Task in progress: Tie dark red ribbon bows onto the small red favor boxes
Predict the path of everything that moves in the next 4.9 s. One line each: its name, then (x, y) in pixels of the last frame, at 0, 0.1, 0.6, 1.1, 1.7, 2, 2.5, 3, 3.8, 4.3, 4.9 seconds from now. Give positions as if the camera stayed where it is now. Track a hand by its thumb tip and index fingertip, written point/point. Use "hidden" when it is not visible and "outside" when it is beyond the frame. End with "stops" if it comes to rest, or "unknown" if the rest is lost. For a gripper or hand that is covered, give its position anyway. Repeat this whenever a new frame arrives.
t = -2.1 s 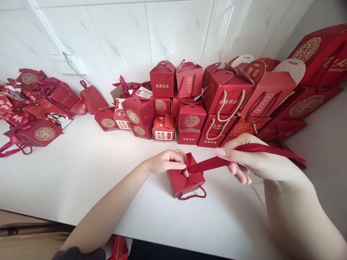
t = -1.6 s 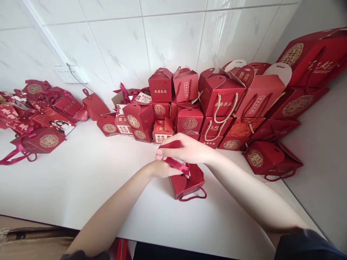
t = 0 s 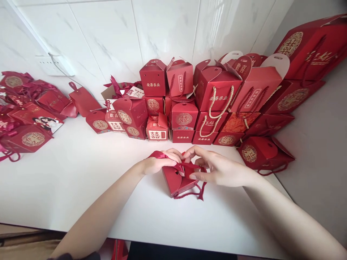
dark red satin ribbon: (183, 168) (180, 166) (181, 168) (169, 162) (174, 165) (180, 160) (182, 156) (180, 157) (184, 161) (177, 146) (171, 136)
left hand: (177, 164)/(184, 174) (177, 164)/(185, 176) (176, 163)/(184, 173) (182, 173)/(182, 174) (182, 180)/(183, 176) (182, 179)/(185, 174) (181, 165)/(182, 167) (189, 172)/(182, 170) (180, 162)/(181, 166) (166, 138)/(180, 141) (176, 101)/(184, 105)
right hand: (192, 177)/(187, 166) (187, 167)/(186, 161) (190, 178)/(188, 181) (188, 180)/(188, 183) (185, 170)/(183, 166) (184, 166)/(185, 166) (185, 159)/(186, 159) (181, 160)/(182, 159) (194, 146)/(195, 157) (193, 145)/(188, 161) (198, 122)/(190, 114)

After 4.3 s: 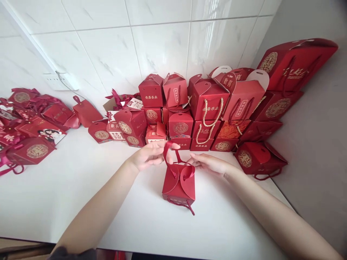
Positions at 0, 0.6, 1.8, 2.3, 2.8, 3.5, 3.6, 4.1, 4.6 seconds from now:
dark red satin ribbon: (175, 156) (168, 147) (176, 139) (175, 140) (186, 146) (176, 150) (176, 151) (177, 154) (183, 135)
left hand: (164, 148)/(178, 150) (172, 116)/(179, 118) (171, 111)/(178, 120) (179, 120)/(181, 128) (192, 138)/(184, 139) (183, 114)/(184, 126) (184, 115)/(184, 127) (189, 120)/(182, 134) (191, 124)/(196, 134)
right hand: (191, 153)/(186, 169) (192, 133)/(186, 126) (190, 113)/(190, 88) (194, 113)/(195, 114) (189, 123)/(191, 126) (197, 108)/(191, 113) (193, 113)/(191, 119) (191, 115)/(194, 122) (195, 105)/(197, 114)

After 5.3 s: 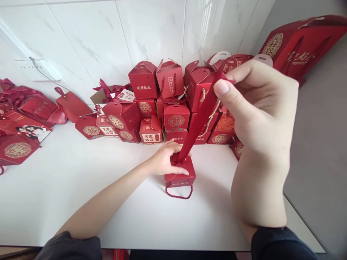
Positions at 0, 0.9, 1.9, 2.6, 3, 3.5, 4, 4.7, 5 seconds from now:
small red favor box with cord handle: (180, 173) (187, 170) (188, 172) (189, 173) (189, 172) (189, 171) (187, 173) stops
dark red satin ribbon: (200, 120) (190, 117) (195, 108) (192, 117) (202, 107) (195, 107) (195, 110) (198, 114) (194, 113)
left hand: (191, 175)/(190, 159) (185, 175)/(192, 161) (186, 179)/(186, 168) (186, 181)/(182, 168) (185, 181)/(193, 161) (187, 180)/(192, 166) (184, 182)/(189, 172) (182, 177)/(186, 171) (180, 173)/(186, 170)
right hand: (221, 80)/(222, 96) (197, 99)/(197, 104) unknown

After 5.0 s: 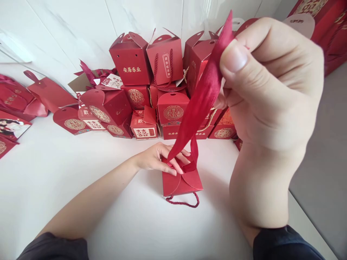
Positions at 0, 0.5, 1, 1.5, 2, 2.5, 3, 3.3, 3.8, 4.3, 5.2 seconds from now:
small red favor box with cord handle: (182, 178) (180, 175) (184, 183) (184, 183) (183, 171) (183, 171) (184, 172) (186, 171) (186, 171) (185, 169) (183, 178)
dark red satin ribbon: (202, 101) hidden (188, 111) hidden hidden (200, 112) (211, 98) hidden hidden (226, 100) (168, 154)
left hand: (176, 177)/(184, 174) (179, 166)/(182, 168) (180, 189)/(187, 183) (175, 178)/(181, 183) (180, 166)/(183, 165) (178, 171)/(178, 167) (181, 174)/(189, 164) (180, 174)/(186, 172) (186, 166)/(193, 169) (187, 170)/(192, 165) (185, 168)/(188, 165)

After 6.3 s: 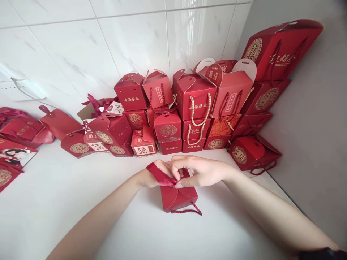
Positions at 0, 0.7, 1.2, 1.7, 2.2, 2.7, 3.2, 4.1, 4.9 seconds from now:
dark red satin ribbon: (163, 177) (181, 176) (181, 173) (183, 175) (186, 176) (184, 174) (169, 173) (149, 175) (165, 176)
left hand: (177, 188)/(177, 189) (178, 188)/(182, 189) (179, 191)/(183, 188) (179, 189)/(185, 186) (180, 188)/(183, 187) (181, 188)/(182, 190) (183, 189)/(186, 187) unknown
right hand: (178, 190)/(181, 183) (206, 144)/(213, 151) (176, 160)/(183, 160) (179, 160)/(186, 161) (196, 177)/(203, 182) (187, 173)/(195, 184) (169, 174)/(167, 180) (165, 180)/(154, 182) (187, 177)/(194, 175)

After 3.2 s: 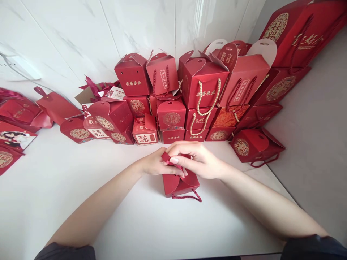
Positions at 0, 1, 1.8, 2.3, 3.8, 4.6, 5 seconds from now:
dark red satin ribbon: (171, 160) (151, 160) (166, 163) (159, 163) (160, 163) (166, 170) (177, 174)
right hand: (172, 160)/(170, 166) (167, 166)/(156, 167) (189, 164)/(196, 163) (188, 184)/(198, 187) (191, 185)/(190, 189) (189, 180)/(189, 182) (186, 171)/(182, 162)

